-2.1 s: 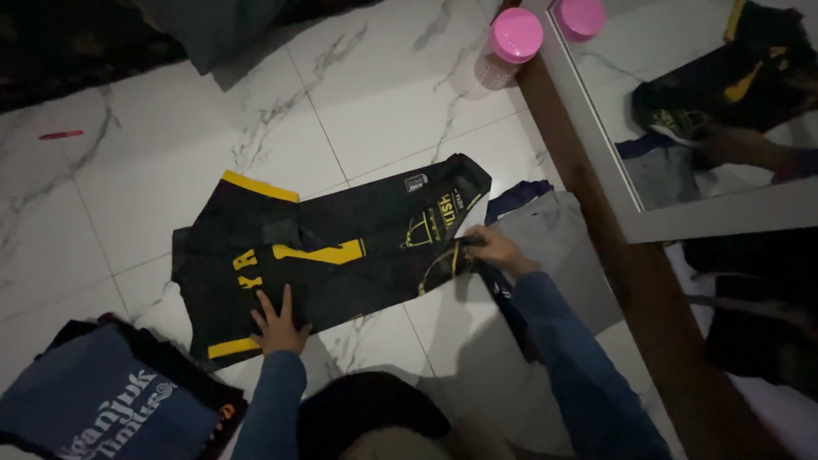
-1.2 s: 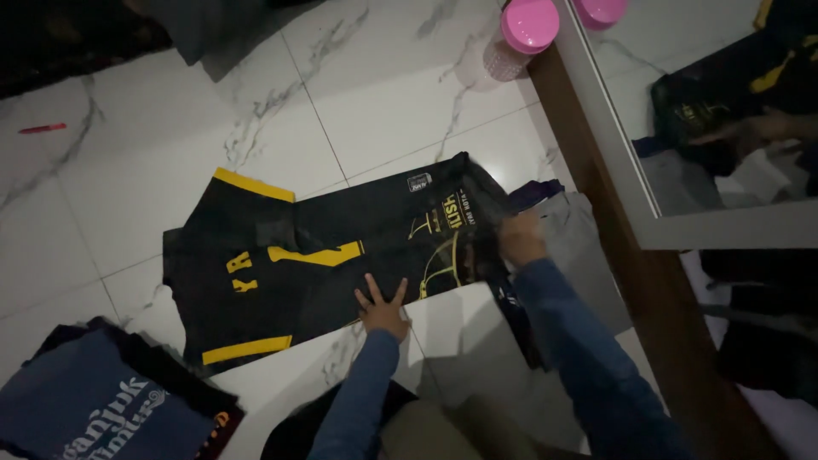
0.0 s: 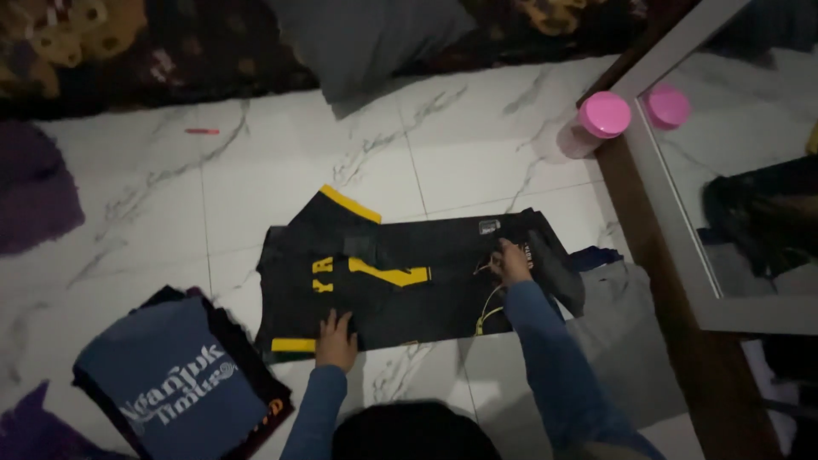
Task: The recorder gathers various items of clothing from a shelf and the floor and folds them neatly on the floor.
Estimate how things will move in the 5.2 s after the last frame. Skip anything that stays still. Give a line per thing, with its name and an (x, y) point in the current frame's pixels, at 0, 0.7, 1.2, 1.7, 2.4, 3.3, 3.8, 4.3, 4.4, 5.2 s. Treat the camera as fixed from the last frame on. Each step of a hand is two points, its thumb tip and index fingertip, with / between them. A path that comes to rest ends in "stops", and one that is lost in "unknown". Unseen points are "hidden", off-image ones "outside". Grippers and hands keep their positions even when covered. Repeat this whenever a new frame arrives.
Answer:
black jersey with yellow trim: (399, 281) (425, 275) (436, 279) (428, 279) (422, 249) (418, 257) (407, 247) (393, 250) (395, 251) (387, 245)
left hand: (356, 334)/(349, 310) (325, 276)/(324, 266) (328, 261)/(311, 249) (310, 282)/(300, 279) (314, 302)/(294, 286) (340, 272)/(333, 241) (335, 263)/(334, 236) (352, 277)/(361, 241) (351, 279)/(363, 241) (358, 267)/(372, 237)
right hand: (503, 240)/(500, 236) (417, 251)/(414, 242) (392, 278)/(389, 264) (404, 271)/(397, 269) (389, 287)/(377, 265) (529, 229)/(526, 216) (543, 226)/(548, 210) (523, 214)/(557, 207) (524, 211)/(556, 204) (466, 206)/(481, 190)

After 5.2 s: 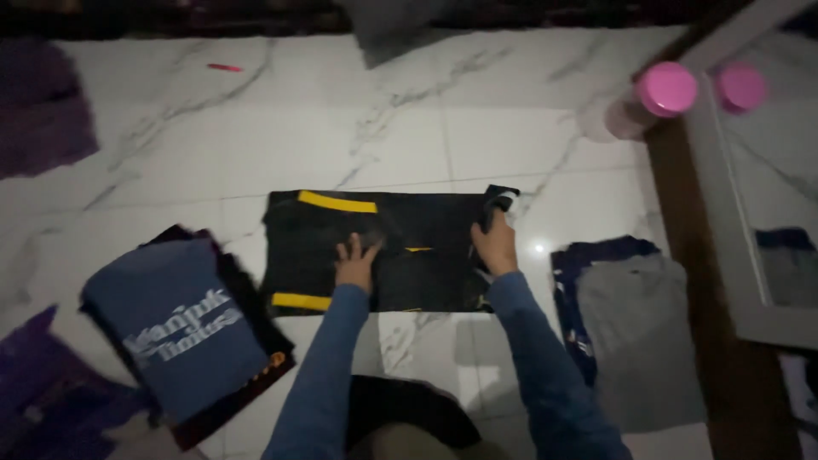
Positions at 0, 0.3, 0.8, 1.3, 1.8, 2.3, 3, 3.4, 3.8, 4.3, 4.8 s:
black jersey with yellow trim: (390, 252) (368, 264) (360, 276) (361, 292) (440, 341) (603, 385) (651, 341) (650, 334) (648, 336) (724, 346) (659, 329)
left hand: (358, 270)/(376, 240) (317, 277)/(318, 262) (288, 298)/(275, 281) (351, 308)/(337, 287) (415, 311)/(436, 317) (607, 381)/(599, 365) (584, 331)/(571, 325) (614, 293)/(599, 280) (613, 343)/(586, 332) (683, 308)/(671, 299) (638, 388)/(611, 351)
right hand: (475, 223)/(492, 208) (359, 239)/(372, 217) (411, 291)/(411, 275) (425, 290)/(427, 285) (466, 412)/(447, 389) outside/(662, 459) (692, 442)/(681, 420) (675, 421)/(669, 404) (699, 419)/(686, 404) (815, 400)/outside (695, 420)/(688, 405)

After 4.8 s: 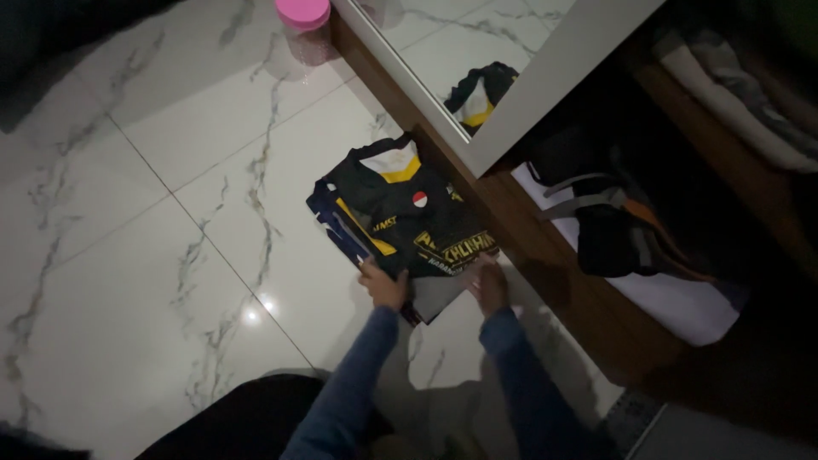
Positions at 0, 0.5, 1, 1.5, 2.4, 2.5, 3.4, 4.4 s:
black jersey with yellow trim: (412, 211) (399, 205) (388, 216) (388, 222) (370, 242) (369, 244) (372, 240) (384, 235)
stack of folded gray and navy shirts: (399, 233) (399, 233) (399, 233) (399, 233) (399, 233) (399, 233) (361, 246) (373, 241)
left hand: (405, 270)/(367, 254) (421, 280)/(410, 278) (415, 307)/(411, 312) (361, 271)/(358, 268) (301, 250)/(290, 259) (336, 269)/(308, 278) (328, 306)/(332, 315) (332, 299)/(331, 307)
right hand: (486, 266)/(486, 256) (479, 246)/(474, 232) (477, 232)/(469, 224) (445, 262)/(457, 243) (402, 290)/(433, 265) (398, 288)/(426, 259) (437, 285)/(442, 281) (431, 302)/(435, 298)

